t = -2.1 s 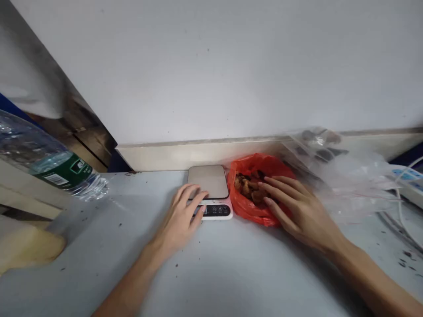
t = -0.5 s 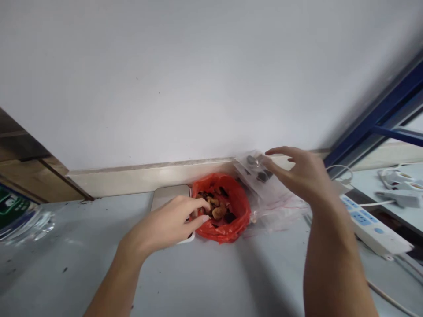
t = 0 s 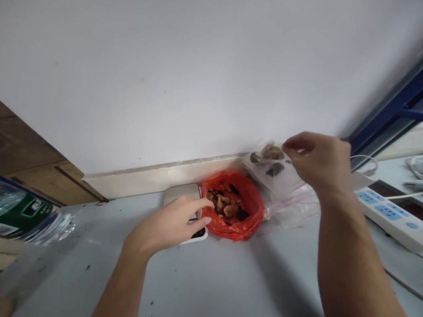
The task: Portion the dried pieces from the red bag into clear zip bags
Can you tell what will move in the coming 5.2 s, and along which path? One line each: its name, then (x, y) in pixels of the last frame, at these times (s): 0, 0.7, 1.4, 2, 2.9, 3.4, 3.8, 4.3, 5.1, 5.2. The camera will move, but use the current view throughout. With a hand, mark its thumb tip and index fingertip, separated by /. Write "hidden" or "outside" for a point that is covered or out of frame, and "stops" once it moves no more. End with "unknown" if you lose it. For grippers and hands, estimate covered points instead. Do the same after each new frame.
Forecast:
clear zip bag: (283, 172) (210, 193) (188, 196) (190, 199) (186, 208) (188, 210) (185, 196) (189, 198) (184, 201) (187, 200)
left hand: (209, 218)/(215, 213) (189, 192)/(181, 179) (173, 185)/(161, 159) (201, 213)/(195, 219) (201, 206)/(199, 221) (198, 205)/(198, 218) (189, 203)/(184, 215) (195, 206)/(193, 217) (182, 202)/(178, 215) (190, 208)/(186, 218)
right hand: (283, 148)/(282, 149) (199, 187)/(204, 172) (201, 204)/(221, 205) (189, 206)/(212, 204) (180, 208)/(198, 210) (196, 207)/(195, 210) (191, 197)/(194, 198) (199, 198)/(198, 200) (193, 201)/(191, 202) (198, 200)/(195, 208)

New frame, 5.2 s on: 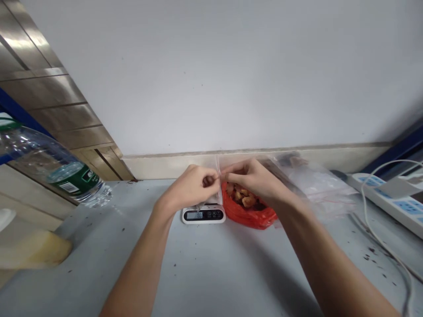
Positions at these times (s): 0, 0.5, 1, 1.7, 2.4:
clear zip bag: (214, 179) (223, 171) (229, 173) (248, 167) (229, 151)
left hand: (216, 186)/(212, 194) (208, 174)/(203, 183) (225, 173)/(221, 186) (233, 155)/(227, 155) (207, 145)/(193, 146)
right hand: (224, 180)/(220, 187) (235, 169)/(237, 171) (228, 181)/(231, 182) (282, 184)/(286, 194) (238, 156)/(244, 157)

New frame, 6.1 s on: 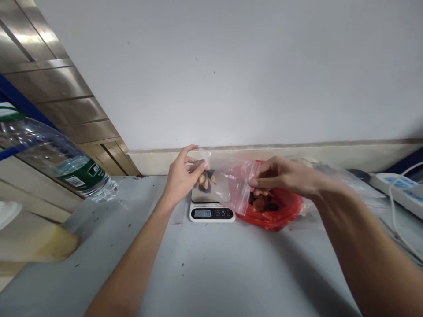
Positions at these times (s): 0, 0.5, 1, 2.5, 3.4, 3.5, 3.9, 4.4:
clear zip bag: (223, 180) (237, 179) (241, 177) (277, 162) (286, 136) (267, 141) (168, 171) (165, 202)
left hand: (207, 163)/(200, 150) (244, 189)/(243, 196) (242, 188)/(240, 197) (240, 148)/(238, 152) (242, 124)/(240, 127) (225, 133)/(224, 135) (146, 174)/(151, 189) (162, 202)/(165, 193)
right hand: (242, 188)/(261, 194) (239, 185)/(251, 186) (238, 185)/(249, 187) (299, 187)/(290, 192) (275, 169)/(271, 168) (268, 163)/(266, 167) (182, 180)/(177, 182) (166, 224)/(170, 225)

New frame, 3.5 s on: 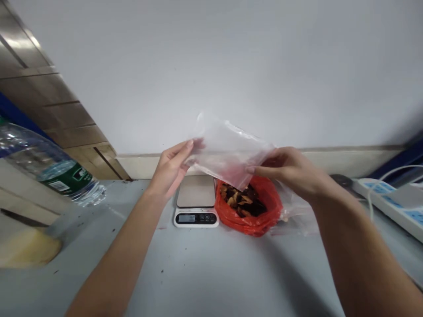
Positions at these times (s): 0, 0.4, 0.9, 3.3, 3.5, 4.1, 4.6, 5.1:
clear zip bag: (228, 151) (147, 177) (149, 207) (150, 204) stops
clear zip bag: (305, 192) (305, 192) (305, 192) (228, 180) (210, 178) (210, 186) (209, 185) (212, 183)
left hand: (200, 141)/(204, 143) (132, 179)/(138, 193) (149, 206)/(152, 198) (209, 154)/(201, 166) (195, 154)/(189, 163) (224, 189)/(225, 196) (208, 190)/(209, 196) (204, 168)/(209, 171)
right hand: (242, 170)/(245, 173) (164, 186)/(160, 187) (151, 229)/(156, 230) (229, 159)/(224, 181) (229, 160)/(230, 181) (213, 186)/(226, 194) (219, 189)/(234, 195) (219, 191)/(210, 177)

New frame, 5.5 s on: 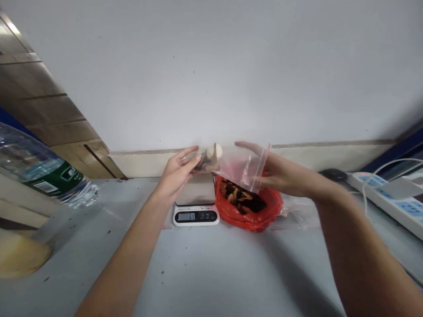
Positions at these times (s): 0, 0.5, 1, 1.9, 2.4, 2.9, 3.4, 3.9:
clear zip bag: (233, 164) (249, 162) (244, 140) (140, 207) (146, 208) (149, 206) stops
clear zip bag: (301, 204) (301, 204) (301, 204) (301, 204) (301, 204) (301, 204) (301, 204) (320, 179)
left hand: (202, 155)/(200, 148) (242, 146)/(240, 147) (218, 131)/(211, 133) (137, 200)/(139, 195) (163, 202)/(171, 192) (167, 198)/(172, 188) (231, 192)/(233, 200) (233, 186)/(234, 195)
right hand: (241, 180)/(229, 152) (275, 180)/(280, 191) (255, 170)/(256, 172) (154, 232)/(148, 240) (160, 235)/(151, 238) unknown

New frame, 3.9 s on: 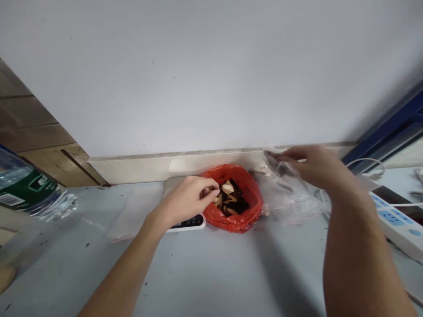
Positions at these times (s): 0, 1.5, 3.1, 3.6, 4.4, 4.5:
clear zip bag: (291, 180) (194, 186) (224, 174) (230, 160) (135, 205) (137, 210)
left hand: (216, 190)/(218, 198) (193, 196)/(192, 207) (212, 163)/(203, 161) (207, 152)/(201, 150) (122, 186)/(111, 205) (128, 201)/(114, 210)
right hand: (275, 159)/(276, 165) (200, 194)/(212, 197) (260, 186)/(273, 196) (240, 186)/(237, 182) (130, 207)/(126, 210) (123, 236)/(125, 239)

